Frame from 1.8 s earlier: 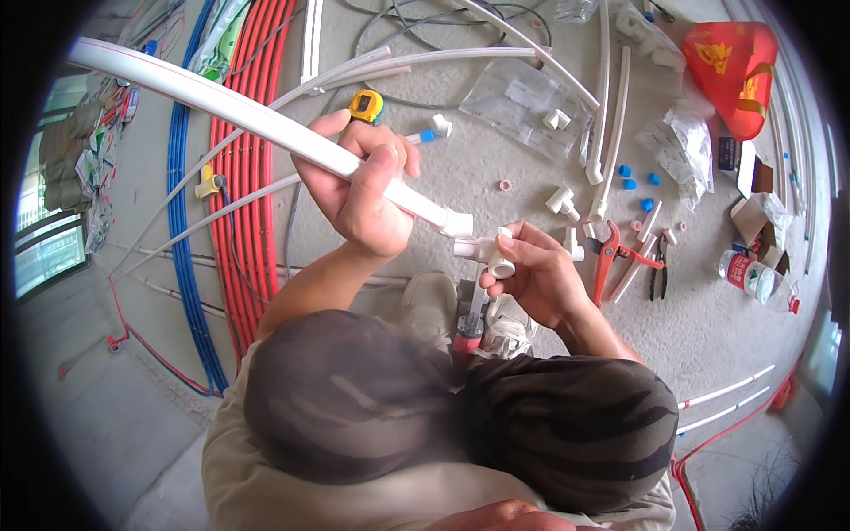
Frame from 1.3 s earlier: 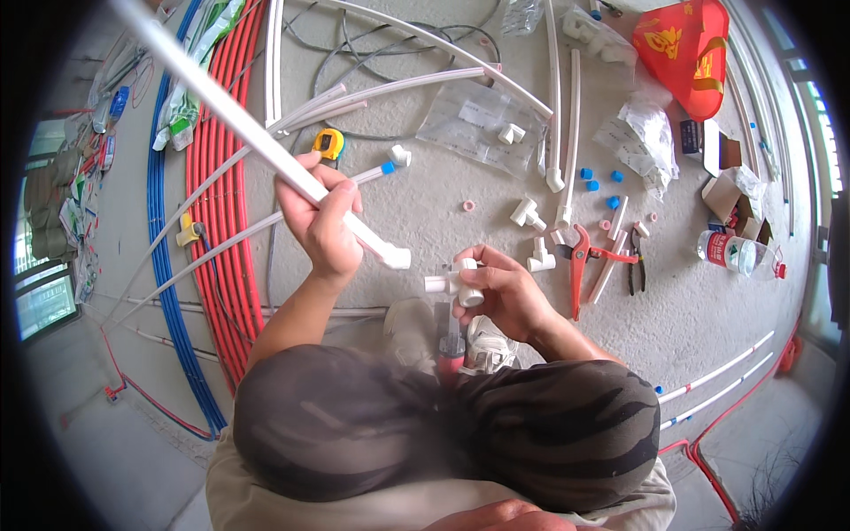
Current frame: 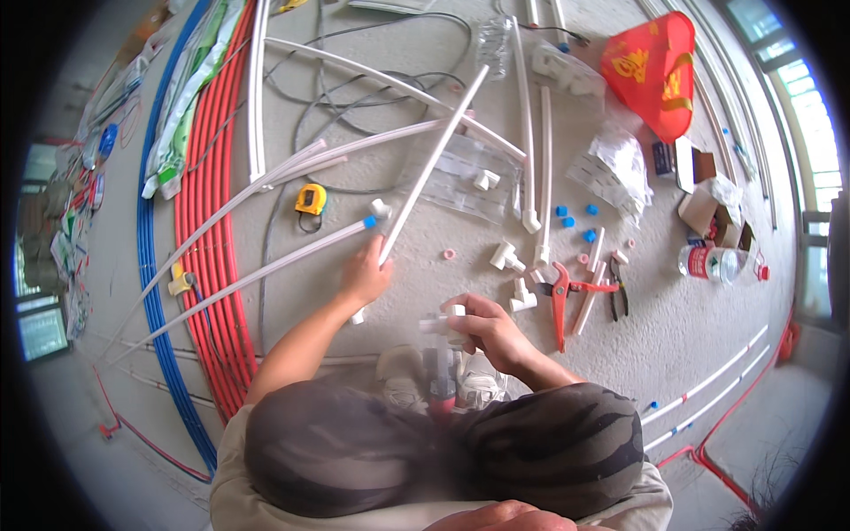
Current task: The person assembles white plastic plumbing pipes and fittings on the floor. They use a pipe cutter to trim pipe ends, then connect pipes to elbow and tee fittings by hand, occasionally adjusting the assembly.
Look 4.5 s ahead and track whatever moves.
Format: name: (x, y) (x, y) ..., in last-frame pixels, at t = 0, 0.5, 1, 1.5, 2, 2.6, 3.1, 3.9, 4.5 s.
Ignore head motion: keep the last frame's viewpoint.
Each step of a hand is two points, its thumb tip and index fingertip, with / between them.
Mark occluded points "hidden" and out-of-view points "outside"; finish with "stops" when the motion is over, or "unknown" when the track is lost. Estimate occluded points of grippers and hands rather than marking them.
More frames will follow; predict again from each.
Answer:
long white pipe with elbow end: (425, 173) (424, 170) (415, 186) (400, 188) (323, 190) (300, 205) (302, 206) (260, 286) (260, 264)
bunch of white tee fittings with pipe stubs: (446, 324) (443, 322) (449, 318) (455, 309) (445, 310) (436, 319) (433, 321) (433, 335) (422, 342)
left hand: (389, 260)/(383, 238) (376, 285)/(360, 260) (374, 288)/(358, 266) (391, 287)/(374, 282) (388, 275)/(373, 261) (383, 296)/(364, 273) (382, 295)/(361, 271) (360, 358)/(346, 296) (336, 333)/(346, 261)
right hand: (452, 320)/(443, 313) (450, 322)/(441, 315) (460, 316)/(450, 309) (462, 316)/(456, 300) (465, 299)/(449, 297) (453, 311)/(438, 304) (451, 313)/(436, 306) (439, 344)/(437, 321) (421, 357)/(413, 323)

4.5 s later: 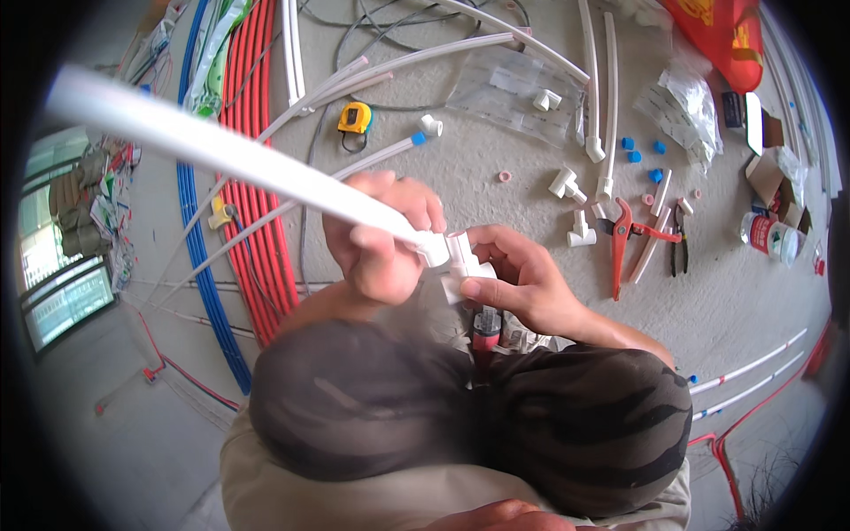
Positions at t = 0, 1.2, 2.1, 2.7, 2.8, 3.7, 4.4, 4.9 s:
long white pipe with elbow end: (266, 167) (351, 141) (422, 82) (463, 78) stops
bunch of white tee fittings with pipe stubs: (466, 268) (461, 264) (496, 239) (516, 204) (512, 209) (470, 189) (468, 165) (472, 132)
red pipe cutter: (624, 235) (624, 235) (624, 235) (624, 235) (624, 235) (629, 228) (575, 183) (523, 180)
left hand: (359, 250)/(377, 166) (406, 215)/(430, 150) (424, 162)/(415, 155) (497, 203)/(493, 168) (506, 214)/(512, 189) (469, 195)/(483, 172) (470, 173)/(478, 146) (491, 145)/(484, 122)
right hand: (464, 285)/(458, 246) (464, 270)/(452, 249) (498, 238)/(495, 227) (518, 213)/(523, 198) (530, 222)/(540, 184) (628, 265)/(647, 203) (551, 230)/(565, 199) (510, 233)/(515, 167)

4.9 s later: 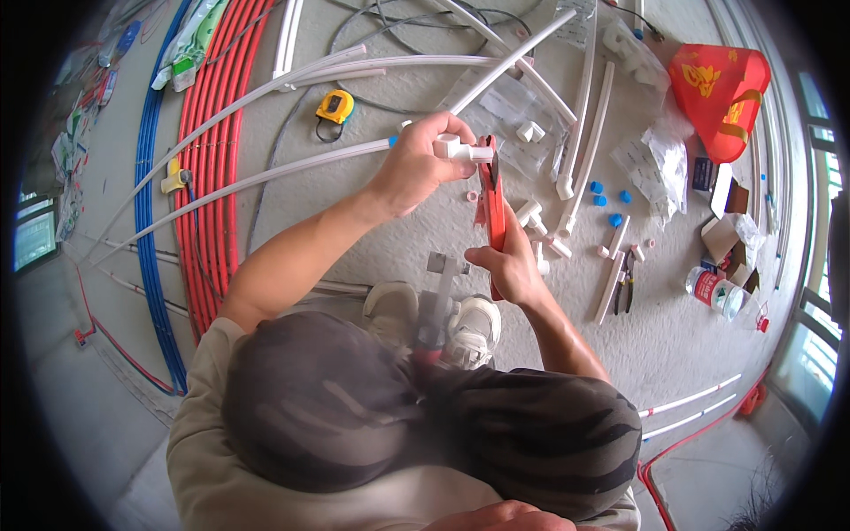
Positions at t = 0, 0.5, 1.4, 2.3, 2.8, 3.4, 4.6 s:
bunch of white tee fittings with pipe stubs: (458, 150) (467, 155) (474, 169) (485, 170) (490, 169) (493, 173) (498, 171)
left hand: (473, 167)/(472, 143) (483, 174)/(488, 155) (469, 183)/(476, 169) (477, 183)/(485, 169) (480, 187)/(485, 169) stops
right hand: (471, 254)/(486, 190) (471, 250)/(489, 195) (481, 251)/(480, 217) (485, 254)/(487, 200) (484, 258)/(485, 208) (483, 258)/(485, 206) (486, 249)/(489, 214)

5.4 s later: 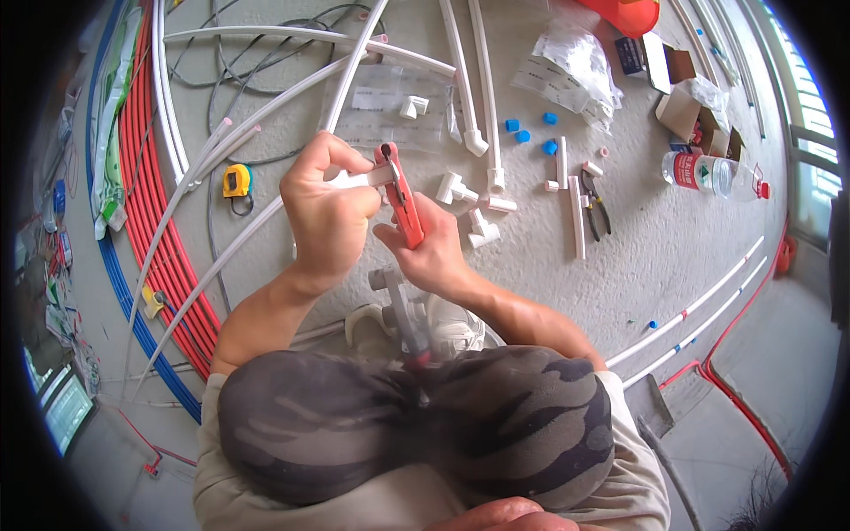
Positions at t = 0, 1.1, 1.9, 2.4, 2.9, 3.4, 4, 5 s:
bunch of white tee fittings with pipe stubs: (356, 182) (372, 185) (385, 203) (355, 193) (347, 192) (358, 208) (383, 203) (377, 205)
red pipe cutter: (401, 198) (466, 167) (460, 178) (455, 204) (482, 214) (470, 192) (457, 178) (456, 182)
left hand: (358, 191)/(357, 173) (375, 210)/(375, 172) (386, 235)/(386, 190) (366, 217)/(352, 177) (356, 225)/(344, 183) (365, 239)/(354, 197) (390, 232)/(378, 197) (386, 231)/(377, 190)
right hand: (378, 232)/(401, 222) (476, 204)/(485, 185) (424, 226)/(423, 188) (472, 222)/(417, 201) (524, 223)/(448, 190) (440, 215)/(427, 199) (409, 212)/(412, 187) (405, 219)/(411, 197)

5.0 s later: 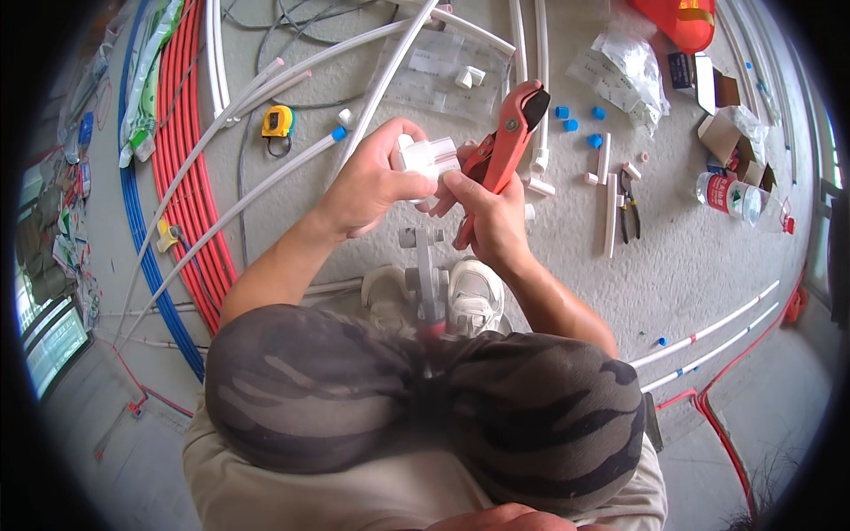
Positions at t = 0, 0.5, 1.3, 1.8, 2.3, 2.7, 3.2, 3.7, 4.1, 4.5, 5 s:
bunch of white tee fittings with pipe stubs: (426, 158) (394, 140) (408, 142) (433, 139) (421, 141) (423, 139) (422, 133) (440, 144) stops
white tee fitting with pipe stub: hidden hidden (381, 172) (385, 165) (373, 166) (364, 167) stops
red pipe cutter: (506, 150) (454, 168) (465, 165) (470, 163) (466, 168) (466, 169) (464, 168) (471, 175) stops
left hand: (431, 184)/(428, 144) (398, 157)/(394, 119) (407, 170)/(394, 129) (421, 176)/(406, 123) (447, 155)/(437, 137) (448, 152)/(439, 136) (439, 140)/(432, 135) (439, 109)/(443, 132) (438, 109)/(444, 128) (440, 109)/(445, 129) (433, 110)/(440, 138)
right hand: (451, 178)/(459, 159) (439, 237)/(448, 170) (444, 224)/(456, 165) (452, 211)/(462, 167) (449, 215)/(455, 170) (449, 215)/(454, 175) (447, 214)/(455, 170) (460, 219)/(456, 179) (458, 219)/(454, 180) (456, 214)/(457, 182) (452, 204)/(459, 188)

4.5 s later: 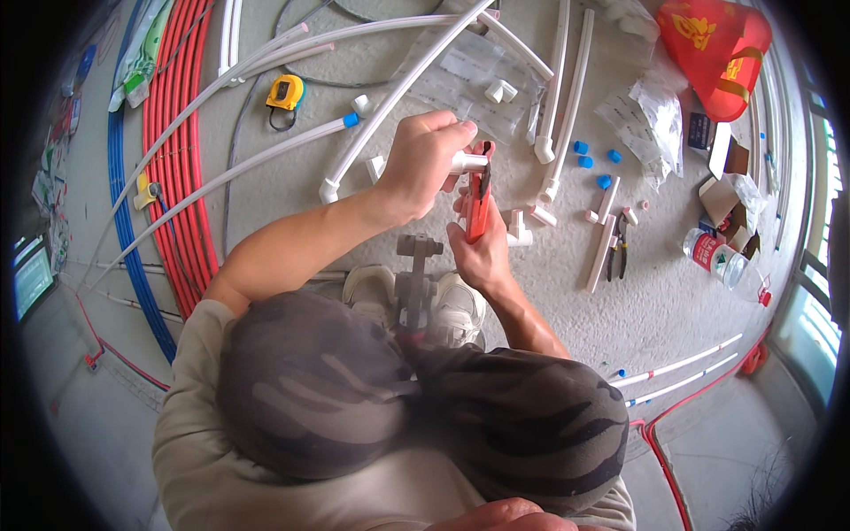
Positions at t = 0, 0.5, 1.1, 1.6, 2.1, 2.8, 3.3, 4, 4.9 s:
bunch of white tee fittings with pipe stubs: (464, 162) (464, 167) (464, 176) (429, 169) (438, 168) (473, 167) (463, 166) (394, 169) (451, 200)
red pipe cutter: (479, 192) (481, 192) (473, 188) (548, 214) (554, 221) (534, 199) (532, 194) (551, 200) (537, 202)
left hand: (472, 125)/(471, 146) (468, 127)/(467, 157) (452, 132)/(459, 155) (430, 186)/(430, 162) (441, 177)/(441, 157) (455, 158)/(466, 144) (458, 151)/(469, 138) (398, 174)/(399, 137) (446, 225)/(468, 175)
right hand: (456, 227)/(464, 195) (455, 218)/(465, 203) (443, 210)/(460, 211) (522, 235)/(538, 234) (513, 230)/(519, 230) (492, 187)/(493, 188) (485, 187)/(485, 184) (507, 194)/(514, 187) (478, 212)/(483, 196)

